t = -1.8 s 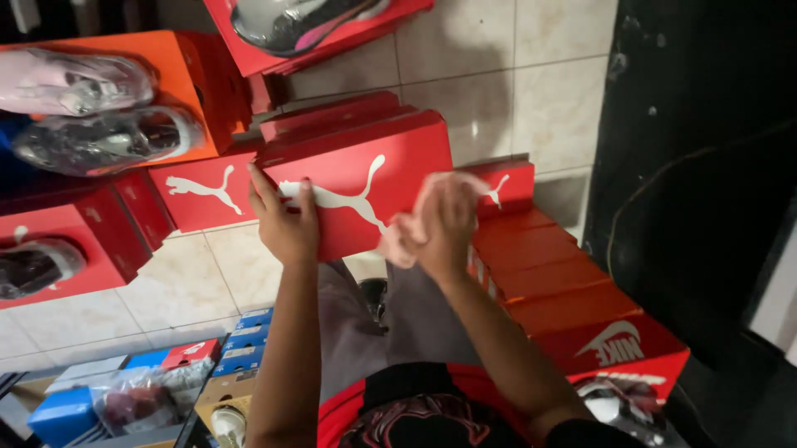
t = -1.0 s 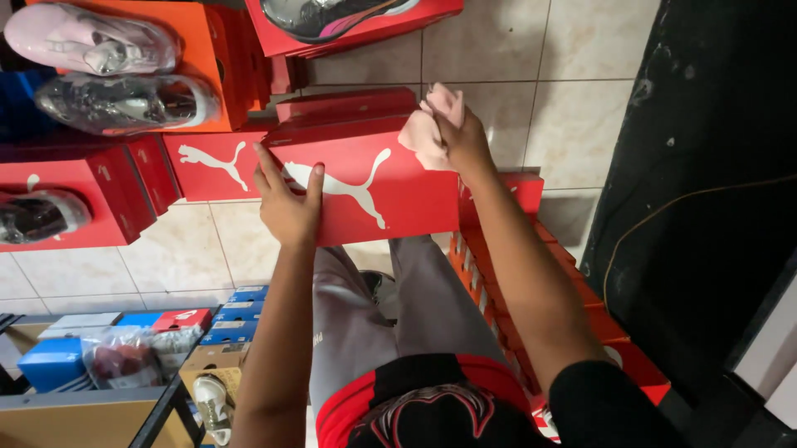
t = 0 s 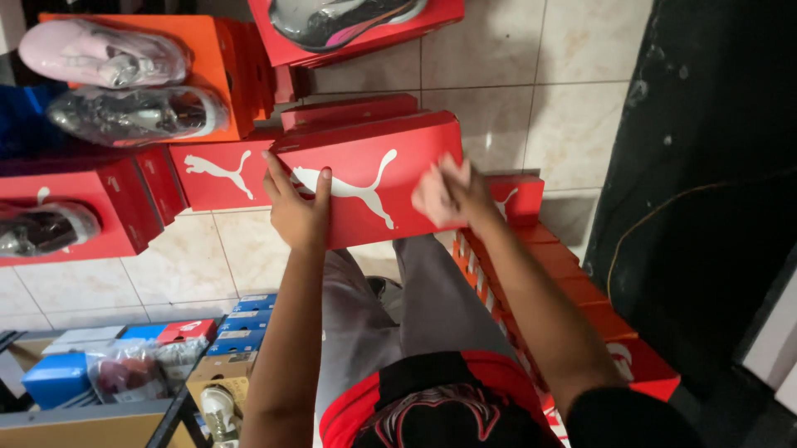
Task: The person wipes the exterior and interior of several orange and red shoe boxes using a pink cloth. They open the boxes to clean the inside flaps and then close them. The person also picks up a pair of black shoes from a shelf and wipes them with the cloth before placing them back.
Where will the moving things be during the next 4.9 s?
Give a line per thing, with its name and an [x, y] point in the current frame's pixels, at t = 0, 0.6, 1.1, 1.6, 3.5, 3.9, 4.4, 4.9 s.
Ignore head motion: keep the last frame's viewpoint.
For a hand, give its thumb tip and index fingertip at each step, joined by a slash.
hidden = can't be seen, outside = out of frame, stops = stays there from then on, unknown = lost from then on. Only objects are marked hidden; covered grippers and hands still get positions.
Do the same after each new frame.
red Puma shoe box with white logo: [369, 183] [379, 180] [389, 181] [390, 178] [389, 182] [391, 187] [393, 192] [378, 179]
pink cloth: [437, 195] [495, 221] [348, 206] [325, 224] [394, 214] [409, 214] [284, 248] [347, 247]
left hand: [331, 169]/[266, 151] [325, 184]/[273, 148] [383, 141]/[368, 125] [382, 141]/[364, 126] [389, 139]/[373, 119] [389, 141]/[374, 123] [389, 144]/[370, 128] [327, 301]/[340, 238]
right hand: [444, 169]/[456, 164] [513, 222]/[483, 208] [378, 202]/[396, 208] [349, 221]/[374, 224] [417, 221]/[413, 212] [427, 216]/[425, 219] [265, 244]/[262, 262] [350, 266]/[336, 249]

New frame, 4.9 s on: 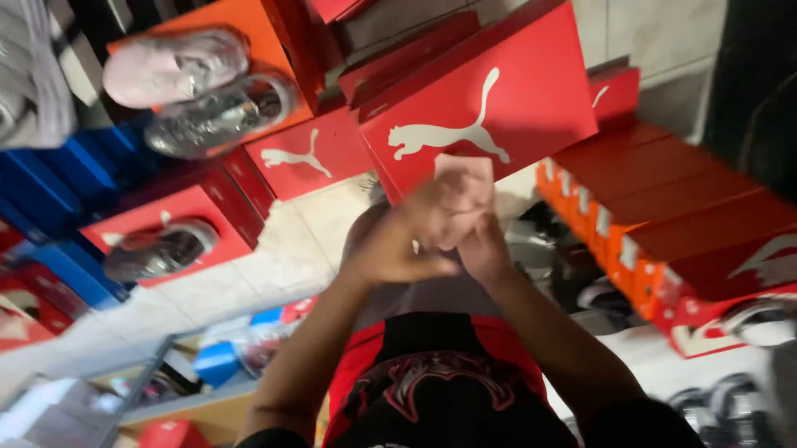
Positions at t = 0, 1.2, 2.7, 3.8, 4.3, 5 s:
red Puma shoe box with white logo: [479, 112] [468, 115] [469, 104] [459, 104] [478, 103] [430, 37]
pink cloth: [461, 197] [394, 160] [403, 193] [387, 182] [386, 230] outside
left hand: [453, 257]/[452, 189] [370, 137]/[364, 118] [378, 171]/[380, 152] [368, 161]/[376, 148] [329, 233]/[354, 202] [484, 10]/outside
right hand: [471, 216]/[447, 202] [493, 93]/[530, 5] [494, 91]/[538, 2] [492, 87]/outside outside/[544, 6] outside

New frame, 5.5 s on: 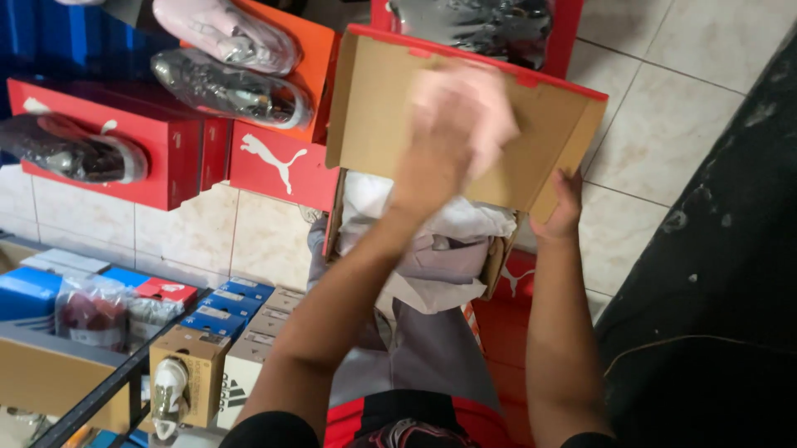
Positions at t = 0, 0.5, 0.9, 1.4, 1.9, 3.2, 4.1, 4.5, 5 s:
red Puma shoe box with white logo: [442, 172] [438, 169] [437, 179] [436, 180] [440, 182] [436, 188] [436, 190] [433, 186] [432, 193]
pink cloth: [466, 112] [511, 126] [541, 125] [516, 125] [470, 107] [544, 135] [397, 89] [520, 135] [542, 144]
left hand: [471, 148]/[474, 104] [501, 165]/[516, 126] [543, 169]/[559, 130] [519, 156]/[530, 118] [496, 139]/[500, 102] [545, 177]/[563, 143] [439, 126]/[437, 88] [525, 170]/[539, 128] [539, 164]/[552, 129]
right hand: [558, 169]/[571, 139] [562, 166]/[560, 145] [568, 167]/[550, 137] [572, 167]/[549, 144] [577, 170]/[557, 147] [579, 175]/[554, 146] [567, 192]/[548, 164] [576, 188]/[555, 156] [576, 186]/[554, 157]

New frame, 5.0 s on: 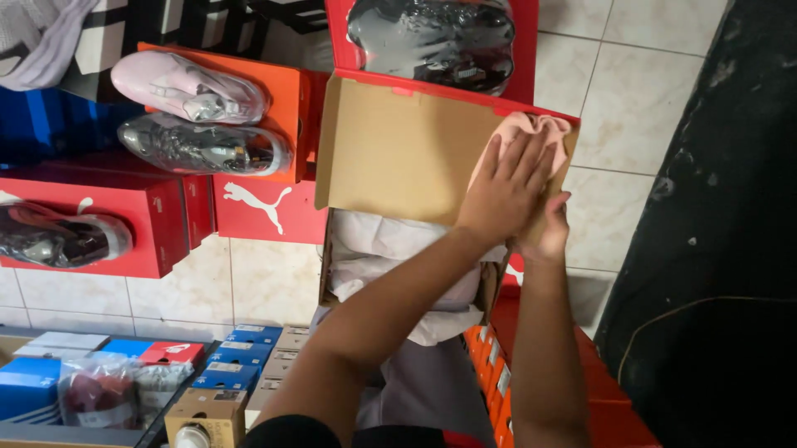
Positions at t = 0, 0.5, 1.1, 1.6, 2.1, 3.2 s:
red Puma shoe box with white logo: [426, 209] [442, 241] [407, 261] [573, 311] [564, 281] [526, 284]
pink cloth: [528, 143] [349, 374] [291, 317] [489, 375] [527, 298] [488, 309]
left hand: [529, 163]/[536, 127] [353, 357]/[375, 357] [328, 272]/[324, 264] [514, 331]/[500, 330] [532, 274]/[529, 289] [507, 293]/[488, 306]
right hand: [570, 178]/[542, 152] [620, 262]/[585, 230] [470, 271]/[492, 257] [637, 312]/[635, 306] [595, 298]/[596, 294] [560, 297]/[566, 291]

